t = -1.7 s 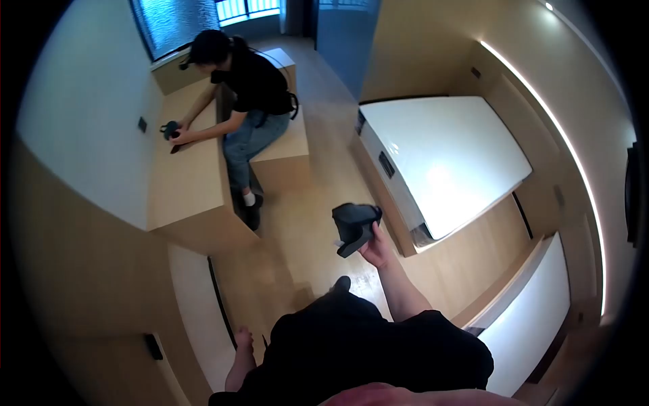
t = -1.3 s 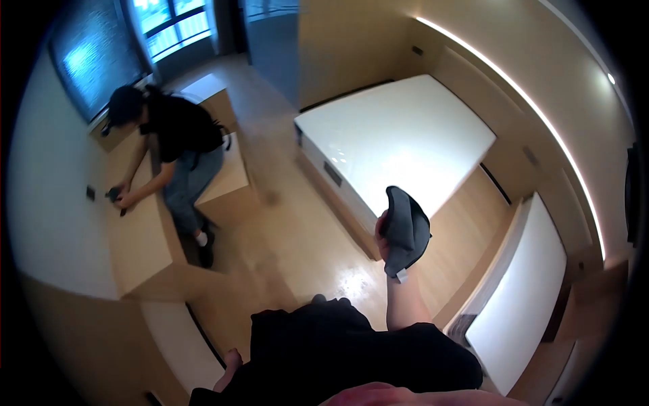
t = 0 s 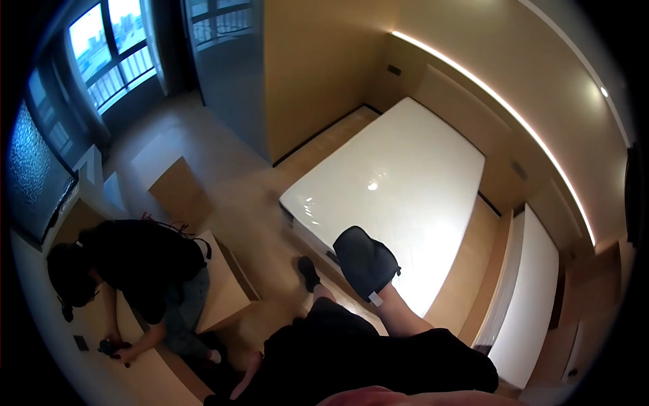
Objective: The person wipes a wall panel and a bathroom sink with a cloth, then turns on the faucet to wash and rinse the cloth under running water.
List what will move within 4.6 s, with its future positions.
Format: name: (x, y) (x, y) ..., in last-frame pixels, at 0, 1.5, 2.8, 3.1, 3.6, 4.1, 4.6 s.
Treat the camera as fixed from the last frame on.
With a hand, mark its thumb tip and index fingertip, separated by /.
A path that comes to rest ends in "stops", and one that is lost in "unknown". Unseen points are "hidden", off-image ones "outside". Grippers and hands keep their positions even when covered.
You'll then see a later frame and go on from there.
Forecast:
dark gray cleaning cloth: (365, 262) (228, 101) (234, 51) (235, 36) outside outside (219, 12)
left hand: (266, 352)/(263, 353) (171, 169)/(173, 172) (184, 106)/(183, 110) (193, 95)/(192, 97) (179, 94)/(180, 94) (185, 85)/(186, 87) (176, 94)/(175, 96)
right hand: (350, 259)/(346, 246) (232, 95)/(226, 95) (224, 53)/(228, 54) (222, 43)/(230, 41) outside outside (216, 18)/(217, 9)

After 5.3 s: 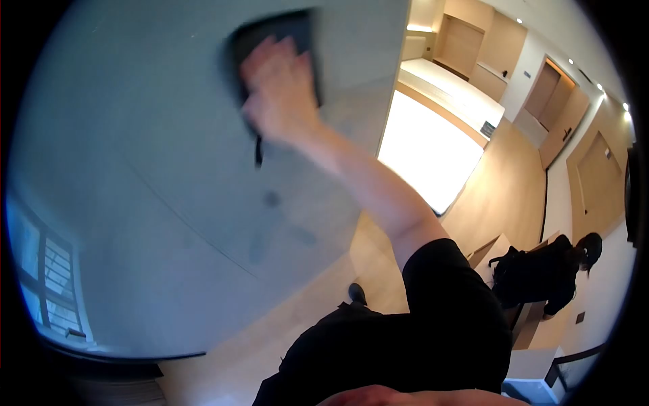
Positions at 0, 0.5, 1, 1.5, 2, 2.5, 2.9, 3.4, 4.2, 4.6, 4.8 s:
dark gray cleaning cloth: (276, 63) (224, 0) (187, 291) (100, 245) (138, 271) (157, 266) (158, 286) (150, 283) (152, 280) (147, 289) (151, 283)
left hand: (273, 367)/(268, 366) (257, 344)/(254, 344) (294, 390)/(297, 390) outside (273, 405)/(275, 405) outside outside (203, 396)/(207, 397) (201, 392)/(202, 393) (202, 405)/outside (203, 402)/(205, 404)
right hand: (252, 101)/(249, 62) (194, 3)/outside (196, 299)/(182, 299) (98, 264)/(71, 244) (148, 284)/(137, 277) (161, 270)/(153, 265) (156, 277)/(158, 277) (148, 270)/(149, 273) (148, 273)/(154, 273) (146, 279)/(152, 279) (150, 276)/(157, 277)

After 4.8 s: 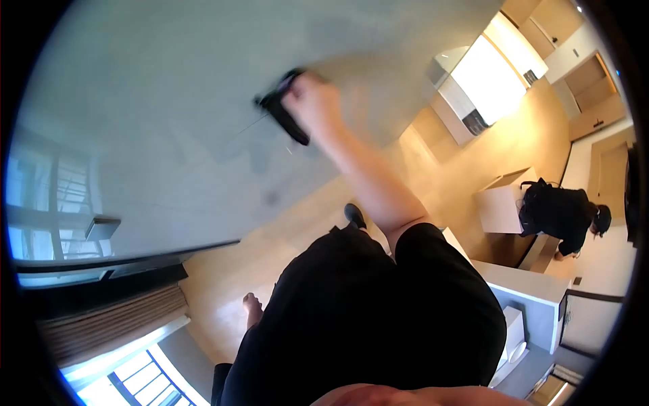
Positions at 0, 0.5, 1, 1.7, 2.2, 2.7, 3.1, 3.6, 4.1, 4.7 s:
dark gray cleaning cloth: (285, 104) (282, 112) (308, 100) (314, 133) (305, 128) (289, 99) (289, 96) (284, 100) (297, 96) (298, 119)
left hand: (258, 296)/(259, 298) (260, 285)/(261, 285) (275, 306)/(278, 308) (257, 254)/(254, 250) (270, 263)/(266, 260) (267, 280)/(265, 280) (268, 282)/(267, 283) (264, 279)/(263, 280) (267, 278)/(266, 278) (273, 271)/(271, 271)
right hand: (288, 93)/(299, 95) (285, 92)/(290, 90) (317, 82)/(311, 84) (338, 105)/(314, 107) (323, 113)/(305, 111) (279, 96)/(283, 99) (287, 83)/(294, 87) (285, 85)/(294, 88) (279, 105)/(289, 105) (303, 102)/(298, 112)

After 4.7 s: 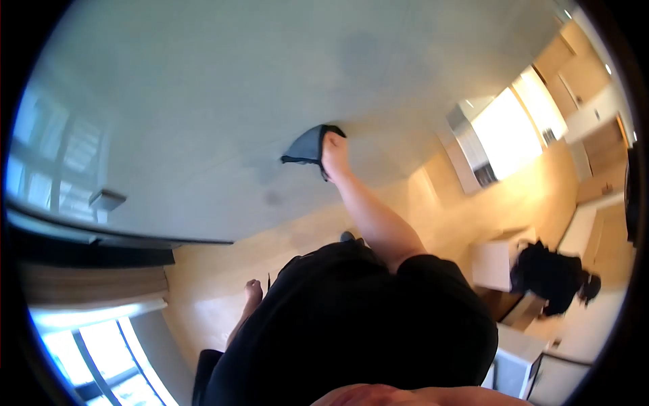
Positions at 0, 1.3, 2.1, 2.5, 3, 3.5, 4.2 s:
dark gray cleaning cloth: (313, 146) (177, 189) (72, 221) (59, 220) (53, 223) (64, 216) (120, 229)
left hand: (259, 281)/(257, 280) (196, 196)/(164, 181) (69, 209)/(52, 222) (59, 203)/(44, 216) (56, 209)/(39, 220) (75, 207)/(52, 205) (123, 222)/(124, 222)
right hand: (321, 132)/(315, 140) (213, 191)/(215, 187) (292, 238)/(292, 241) (266, 242)/(268, 247) (258, 242)/(262, 246) (255, 240)/(261, 245) (244, 212)/(252, 214)

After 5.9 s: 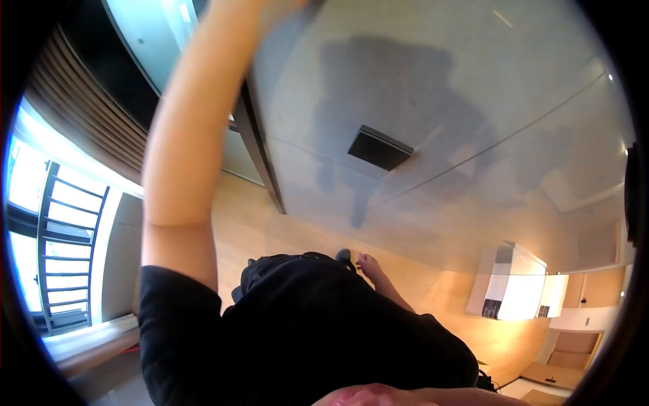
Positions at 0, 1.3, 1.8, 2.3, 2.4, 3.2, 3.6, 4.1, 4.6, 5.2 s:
dark gray cleaning cloth: (312, 5) (276, 145) (284, 153) (284, 82) (283, 115) (325, 153) (368, 162) (370, 162) (373, 158) (423, 103)
right hand: (357, 254)/(356, 260) (364, 277)/(363, 282) (364, 281)/(363, 286) (366, 290)/(363, 295) (366, 293)/(363, 298) (367, 309)/(361, 313) stops

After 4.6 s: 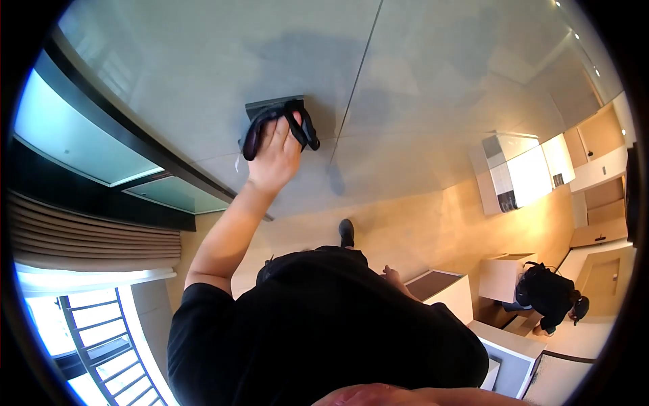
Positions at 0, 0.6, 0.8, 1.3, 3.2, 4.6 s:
dark gray cleaning cloth: (278, 127) (258, 55) (239, 49) (268, 127) (175, 160) (278, 160)
left hand: (297, 138)/(292, 112) (294, 53)/(266, 8) (261, 44)/outside (289, 136)/(258, 116) (167, 152)/(162, 116) (300, 151)/(268, 145)
right hand: (384, 264)/(382, 268) (385, 264)/(381, 270) (386, 262)/(382, 268) (390, 266)/(387, 271) (391, 251)/(388, 256) (402, 277)/(398, 283)

